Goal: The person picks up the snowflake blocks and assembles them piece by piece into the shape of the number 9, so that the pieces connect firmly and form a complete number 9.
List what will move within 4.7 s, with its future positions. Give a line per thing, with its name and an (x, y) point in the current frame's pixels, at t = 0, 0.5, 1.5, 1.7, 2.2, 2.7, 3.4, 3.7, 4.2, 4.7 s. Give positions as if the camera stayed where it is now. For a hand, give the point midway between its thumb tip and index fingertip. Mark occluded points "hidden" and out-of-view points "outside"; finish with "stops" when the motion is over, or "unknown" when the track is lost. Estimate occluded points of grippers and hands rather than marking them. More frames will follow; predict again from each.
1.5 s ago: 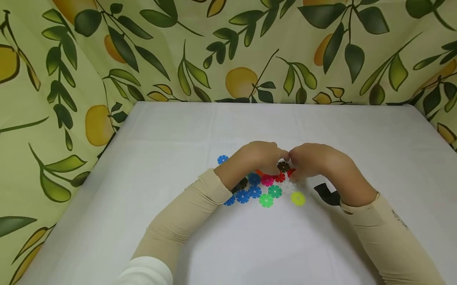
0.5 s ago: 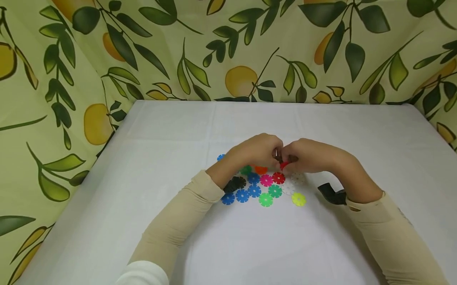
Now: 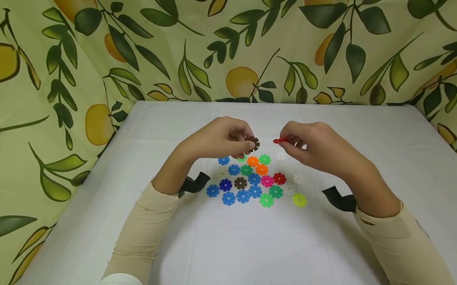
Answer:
brown snowflake block: (253, 144) (255, 136) (259, 149) (260, 151) (259, 154) (236, 149) (234, 156) (234, 164) (232, 175) hidden
red snowflake block: (281, 141) (278, 133) (274, 149) (273, 151) (269, 156) (263, 154) (249, 161) (246, 170) (248, 183) (248, 167)
white snowflake block: (281, 157) (281, 157) hidden hidden hidden hidden hidden (281, 155) (288, 164) (283, 151)
left hand: (256, 147) (256, 140) (262, 154) (263, 157) (261, 159) (260, 157) (253, 167) (251, 176) (250, 189) (252, 173)
right hand: (284, 148) (280, 139) (279, 151) (280, 152) (281, 156) (265, 158) (275, 153) (283, 158) (289, 166) (285, 158)

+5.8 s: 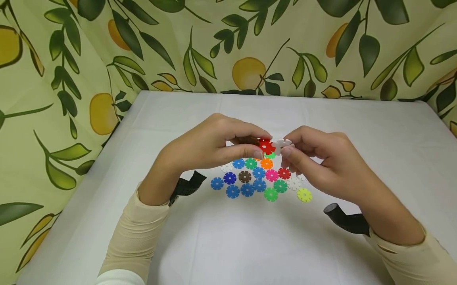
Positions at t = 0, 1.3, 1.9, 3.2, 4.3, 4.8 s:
red snowflake block: (266, 147) (264, 150) (249, 151) hidden (251, 149) (251, 152)
white snowflake block: (283, 146) (277, 150) (258, 148) (251, 140) (260, 135) (262, 139)
white snowflake block: (303, 174) (303, 174) (303, 174) (292, 151) (277, 138) (276, 138)
yellow snowflake block: (304, 195) (304, 195) (304, 195) (292, 160) (289, 159) (289, 159)
left hand: (269, 150) (268, 158) (258, 158) (253, 146) (260, 139) (261, 143)
right hand: (285, 156) (277, 161) (286, 177) (296, 161) (282, 146) (280, 146)

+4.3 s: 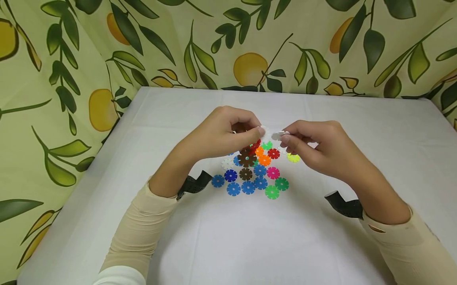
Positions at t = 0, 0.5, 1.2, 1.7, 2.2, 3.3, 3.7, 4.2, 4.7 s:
brown snowflake block: (246, 158) (247, 160) (243, 165) (242, 168) (236, 165) (236, 152) (231, 155) (234, 146) (237, 138)
red snowflake block: (253, 147) (253, 150) (254, 153) (253, 158) (247, 155) (243, 142) (238, 142) (241, 140) (245, 137)
white snowflake block: (263, 133) (264, 137) (266, 142) (265, 145) (260, 146) (256, 133) (251, 134) (250, 128) (256, 133)
white snowflake block: (279, 136) (279, 136) (279, 143) (276, 147) (269, 146) (271, 129) (266, 129) (268, 130) (273, 136)
yellow snowflake block: (293, 157) (293, 157) (293, 157) hidden hidden (293, 156) (295, 160) (289, 140) (293, 138)
left hand: (263, 137) (264, 140) (264, 146) (266, 149) (261, 149) (260, 124) (271, 118) (278, 132) (279, 141)
right hand: (285, 144) (283, 144) (283, 145) (283, 148) (278, 147) (296, 160) (297, 163) (290, 148) (295, 148)

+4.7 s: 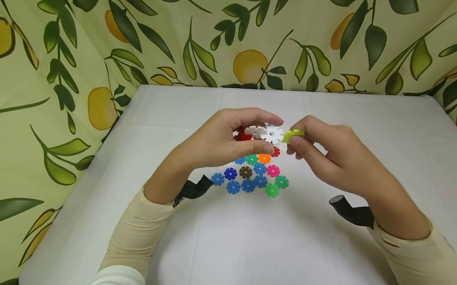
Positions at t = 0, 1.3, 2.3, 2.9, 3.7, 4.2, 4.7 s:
brown snowflake block: (236, 136) hidden (241, 178) (236, 165) (243, 164) (249, 167) (251, 160)
red snowflake block: (244, 135) hidden (249, 177) (248, 167) (246, 154) (247, 155) (245, 150)
white snowflake block: (255, 131) (258, 150) (258, 157) (253, 141) (249, 141) (247, 140) (242, 135)
white snowflake block: (272, 134) (275, 150) (273, 158) (272, 142) hidden hidden (250, 124)
yellow snowflake block: (293, 136) (291, 144) (287, 149) (286, 141) (283, 127) (269, 116) (259, 112)
left hand: (279, 139) (285, 157) (282, 166) (281, 145) (279, 133) (273, 121) (268, 111)
right hand: (295, 147) (296, 146) (291, 153) (299, 140) (283, 184) (282, 184) (284, 189)

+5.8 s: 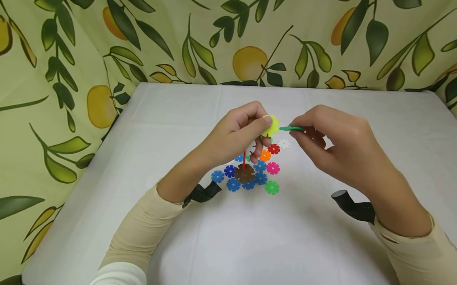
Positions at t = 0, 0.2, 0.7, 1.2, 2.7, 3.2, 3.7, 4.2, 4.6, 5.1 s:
brown snowflake block: (245, 173) (241, 173) (240, 176) (238, 176) (229, 166) hidden hidden hidden hidden hidden
red snowflake block: (244, 160) (241, 164) (238, 171) hidden (228, 160) hidden hidden hidden hidden hidden
yellow snowflake block: (269, 125) (270, 127) (271, 131) (269, 133) (248, 124) (259, 137) (255, 130) (252, 128) (251, 125) (250, 123)
teal green snowflake block: (291, 128) (288, 130) (282, 135) (274, 137) (265, 126) (268, 141) (265, 136) (264, 132) (262, 130) (261, 127)
light green snowflake block: (272, 187) (272, 187) (272, 187) (272, 187) (272, 187) (269, 185) (265, 164) (288, 129) stops
left hand: (271, 126) (271, 128) (270, 131) (269, 133) (271, 131) (282, 146) (278, 141) (275, 139) (275, 136) (274, 134)
right hand: (297, 133) (295, 135) (293, 139) (289, 142) (273, 174) (273, 194) (270, 171) (289, 139) (288, 137) (289, 135)

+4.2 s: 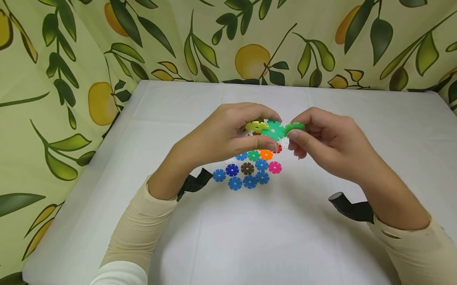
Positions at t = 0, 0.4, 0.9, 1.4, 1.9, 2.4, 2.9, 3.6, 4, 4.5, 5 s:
brown snowflake block: hidden hidden hidden hidden hidden hidden (250, 165) (243, 175) (248, 174) (256, 173) (253, 179)
red snowflake block: hidden hidden hidden hidden hidden hidden (245, 161) (235, 167) (239, 167) (246, 167) (244, 171)
yellow snowflake block: (256, 127) (255, 124) (254, 121) (256, 125) (256, 129) (254, 132) (243, 128) (242, 134) (240, 134) (239, 132) (244, 139)
teal green snowflake block: (273, 131) (272, 128) (271, 125) (273, 128) (273, 132) (271, 135) (256, 122) hidden hidden (246, 122) hidden
light green snowflake block: (294, 128) (293, 128) (295, 126) (296, 129) (292, 133) (287, 134) (271, 119) (265, 117) (262, 115) (259, 112) (264, 118)
white snowflake block: (285, 142) (285, 142) (285, 142) (285, 142) (285, 142) (285, 142) (285, 142) (285, 144) (289, 149) (295, 157) (290, 126)
left hand: (279, 138) (279, 135) (279, 133) (280, 135) (281, 140) (278, 143) (271, 126) (266, 116) (266, 112) (266, 108) (266, 118)
right hand: (294, 138) (292, 136) (293, 134) (292, 137) (292, 142) (287, 144) (290, 126) (288, 154) (296, 157) (298, 159) (294, 134)

